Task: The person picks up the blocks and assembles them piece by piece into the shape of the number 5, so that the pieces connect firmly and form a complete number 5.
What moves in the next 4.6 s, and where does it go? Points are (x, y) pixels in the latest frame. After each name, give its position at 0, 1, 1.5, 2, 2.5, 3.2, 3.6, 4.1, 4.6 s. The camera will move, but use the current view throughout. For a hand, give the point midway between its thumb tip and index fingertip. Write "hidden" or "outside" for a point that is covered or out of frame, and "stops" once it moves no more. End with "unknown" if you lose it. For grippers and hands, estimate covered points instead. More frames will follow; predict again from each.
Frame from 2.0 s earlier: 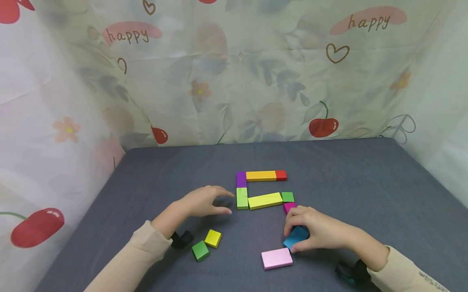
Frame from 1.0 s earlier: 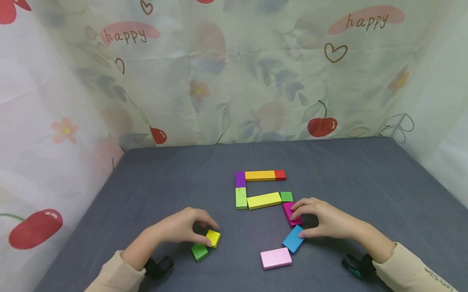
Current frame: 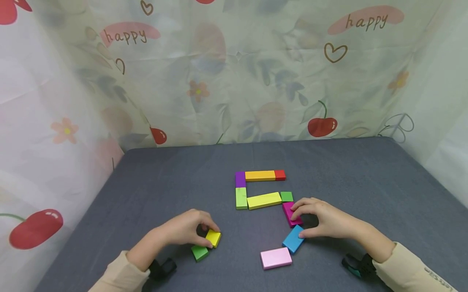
small yellow square block: (214, 238) (226, 242) (235, 246) (246, 253) (251, 256) stops
left hand: (217, 237) (230, 241) (239, 245) (250, 251) (255, 255) (256, 255) stops

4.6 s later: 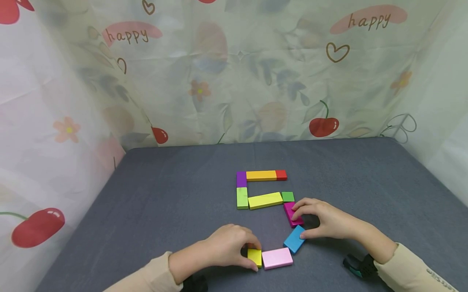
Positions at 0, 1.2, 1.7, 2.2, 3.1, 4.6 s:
left hand: (259, 256) (259, 257) (259, 257) (252, 248) (210, 247) (209, 246)

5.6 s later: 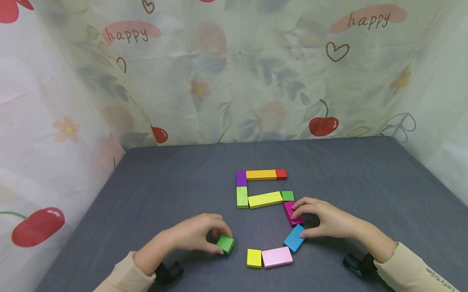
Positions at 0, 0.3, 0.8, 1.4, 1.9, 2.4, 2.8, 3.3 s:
small green square block: (226, 243) (230, 246) (234, 248) (237, 250) (239, 252) (240, 253) (240, 254) hidden
left hand: (228, 243) (232, 245) (236, 247) (239, 249) (240, 250) stops

